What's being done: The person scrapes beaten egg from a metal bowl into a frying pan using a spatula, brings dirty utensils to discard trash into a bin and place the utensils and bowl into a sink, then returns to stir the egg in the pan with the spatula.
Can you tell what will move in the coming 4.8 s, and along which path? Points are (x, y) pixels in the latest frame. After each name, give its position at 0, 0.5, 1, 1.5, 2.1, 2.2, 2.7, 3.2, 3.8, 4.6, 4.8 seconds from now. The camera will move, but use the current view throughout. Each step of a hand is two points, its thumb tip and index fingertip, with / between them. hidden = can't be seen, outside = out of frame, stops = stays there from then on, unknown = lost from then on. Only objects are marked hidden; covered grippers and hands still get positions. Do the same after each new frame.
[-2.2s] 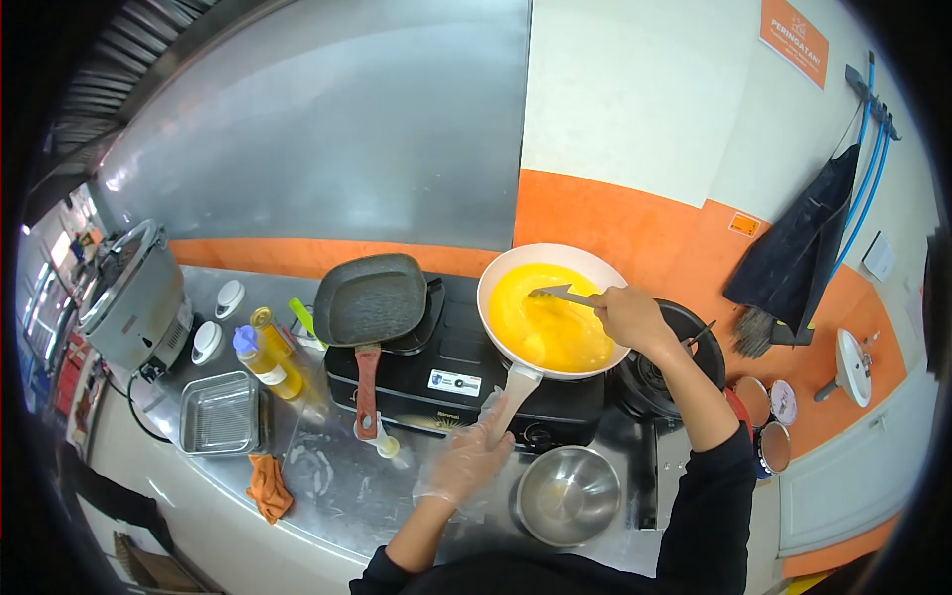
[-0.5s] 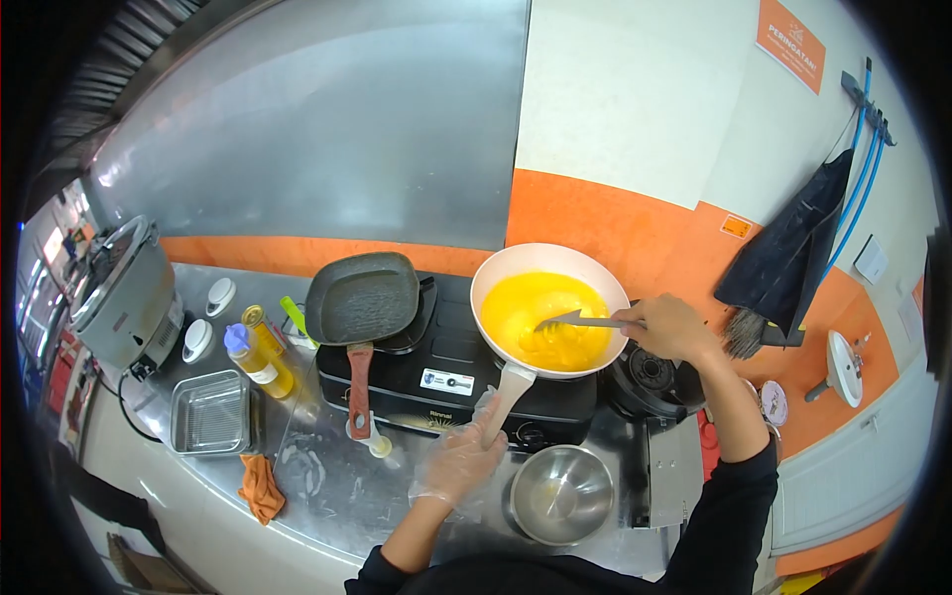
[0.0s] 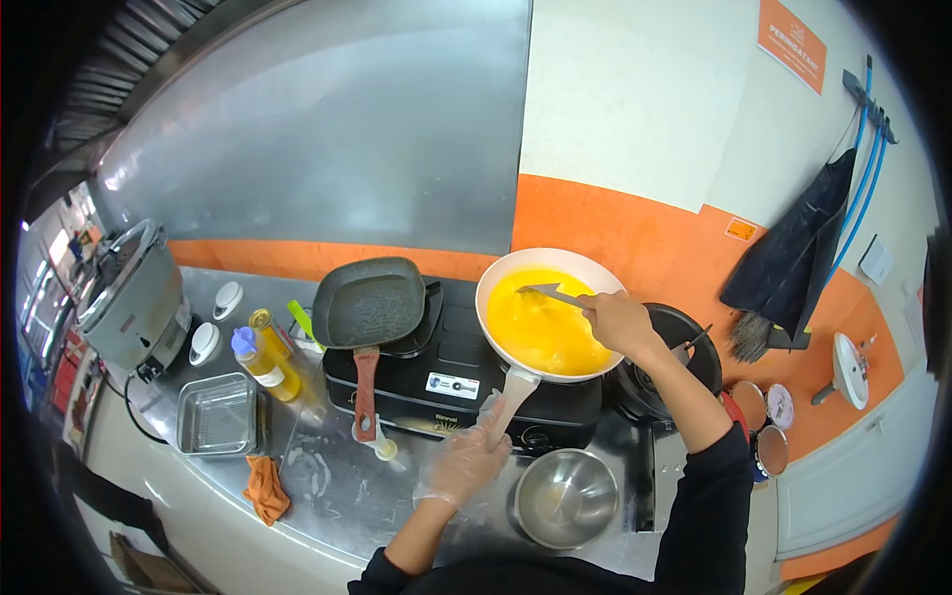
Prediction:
gray slotted spatula: (565, 297) (601, 330) (640, 359) (600, 331) (560, 300) (563, 304) (606, 350) (622, 358) (579, 302) (618, 344) (635, 360)
cream frying pan: (553, 315) (554, 315) (554, 316) (548, 316) (528, 335) (531, 333) (528, 332) (537, 322) (560, 315) stops
left hand: (509, 440)/(497, 400) (507, 441)/(497, 400) (505, 441)/(492, 400) (503, 443)/(493, 402) (491, 447)/(482, 400) (492, 446)/(485, 402) (491, 446)/(486, 401) (496, 442)/(489, 397) (510, 442)/(497, 400) stops
right hand: (587, 313)/(580, 303) (634, 343)/(620, 331) (679, 364)/(666, 354) (634, 338)/(628, 331) (593, 306)/(587, 297) (598, 311)/(590, 302) (659, 352)/(649, 339) (671, 360)/(662, 347) (604, 314)/(607, 311) (650, 351)/(641, 344) (669, 363)/(660, 354)

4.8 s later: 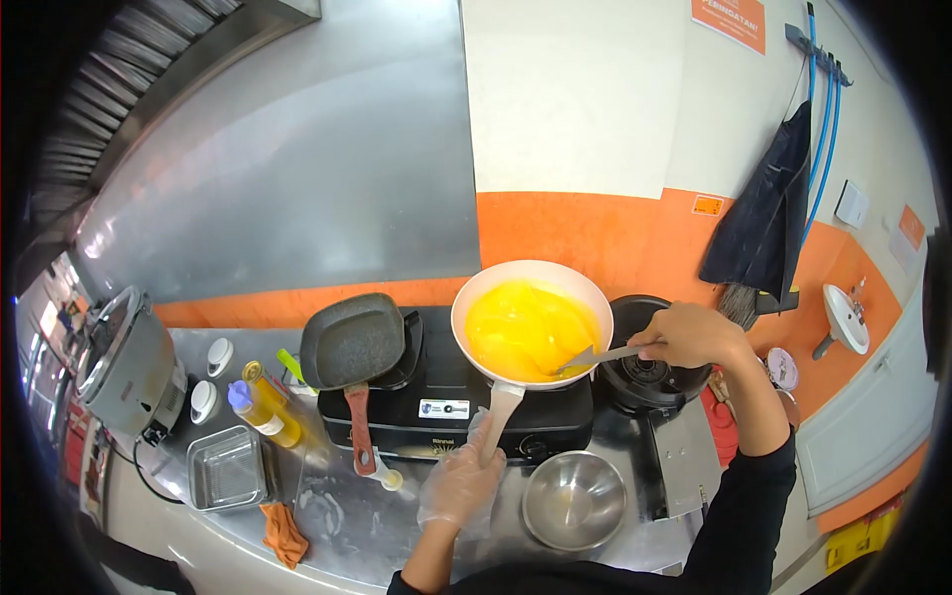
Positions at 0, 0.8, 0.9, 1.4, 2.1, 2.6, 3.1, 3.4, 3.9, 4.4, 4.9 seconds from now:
gray slotted spatula: (610, 356) (544, 337) (536, 332) (569, 296) (583, 349) (571, 350) (579, 351) (580, 349) (582, 360) (570, 360) (571, 346)
right hand: (644, 353)/(635, 346) (578, 347)/(572, 337) (565, 346)/(561, 337) (614, 320)/(610, 314) (626, 357)/(629, 369) (594, 358)/(590, 356) (597, 367)/(576, 348) (595, 367)/(589, 358) (599, 367)/(585, 353) stops

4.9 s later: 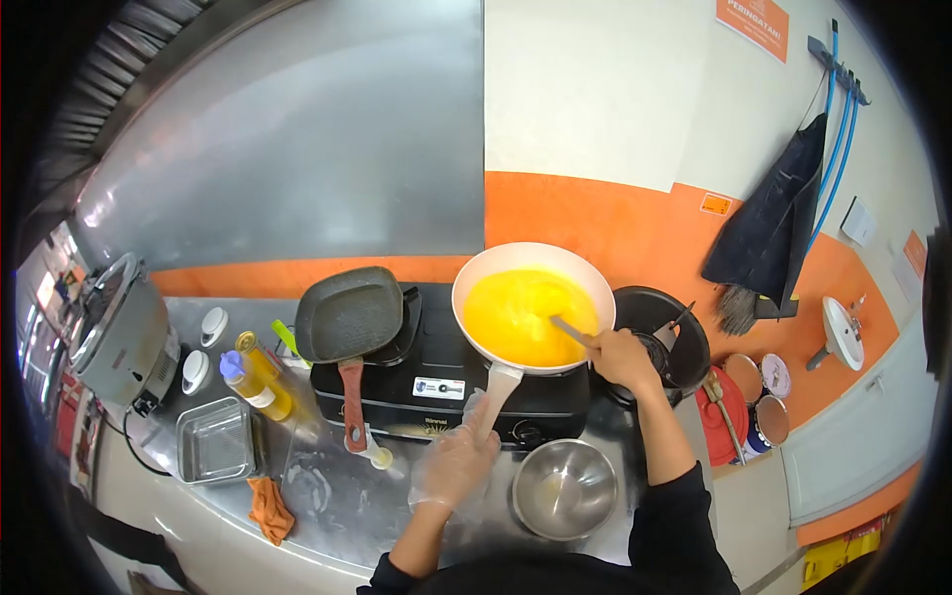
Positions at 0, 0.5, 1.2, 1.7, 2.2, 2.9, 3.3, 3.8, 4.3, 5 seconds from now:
cream frying pan: (534, 308) (535, 308) (538, 308) (539, 309) (539, 308) (538, 308) (536, 310) (533, 312) (526, 320) (521, 328)
right hand: (595, 352)/(584, 337) (599, 353)/(590, 341) (597, 356)/(587, 346) (592, 355)/(580, 342) (592, 357)/(584, 349) (579, 359)/(571, 347) (580, 349)/(578, 338) (575, 346)/(574, 337) stops

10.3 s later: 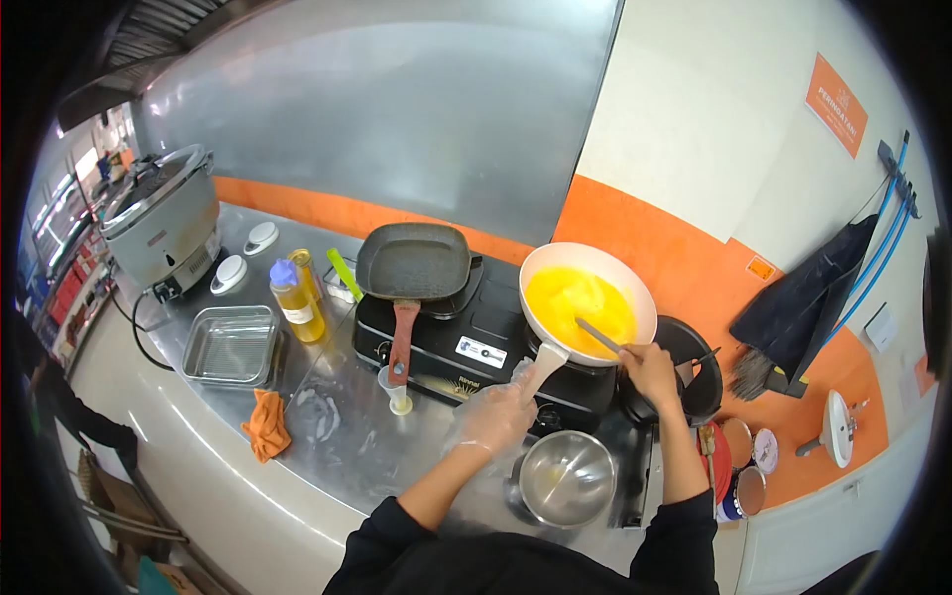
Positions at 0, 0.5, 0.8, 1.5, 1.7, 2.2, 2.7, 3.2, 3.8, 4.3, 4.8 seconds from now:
gray slotted spatula: (601, 338) (603, 337) (614, 331) (603, 336) (601, 338) (609, 338) (632, 299) (668, 284) (642, 323) (606, 295) (616, 300)
cream frying pan: (588, 303) (589, 304) (587, 305) (582, 305) (573, 308) (565, 315) (586, 303) (600, 304) stops
left hand: (529, 405)/(524, 369) (532, 404)/(528, 367) (527, 406)/(523, 371) (524, 407)/(523, 373) (520, 408)/(517, 386) (508, 414)/(511, 377) (530, 408)/(526, 372) (536, 403)/(529, 366) stops
right hand: (620, 352)/(623, 348) (624, 349)/(627, 349) (620, 350)/(624, 350) (622, 352)/(627, 350) (625, 352)/(629, 349) (636, 351)/(644, 348) (674, 310)/(679, 302) (723, 277)/(721, 272) (687, 313)/(682, 306) (627, 309)/(629, 303) (642, 313)/(640, 307)

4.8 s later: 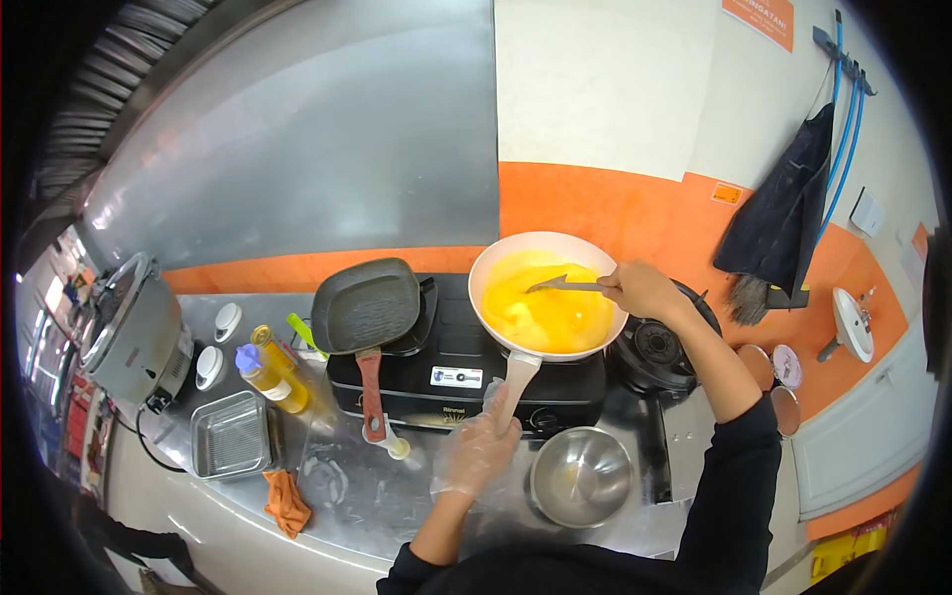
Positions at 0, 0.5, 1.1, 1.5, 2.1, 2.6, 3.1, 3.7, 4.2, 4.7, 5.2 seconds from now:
gray slotted spatula: (574, 286) (606, 307) (610, 323) (621, 293) (583, 271) (605, 319) (603, 279) (558, 266) (612, 325) (529, 312) (594, 268)
right hand: (605, 291)/(602, 285) (644, 301)/(642, 298) (647, 298)/(642, 294) (643, 309)/(643, 303) (638, 275)/(624, 269) (635, 331)/(636, 333) (644, 300)/(636, 282) (612, 257)/(588, 247) (681, 303)/(664, 300) (562, 335)/(561, 339) (619, 284)/(613, 295)

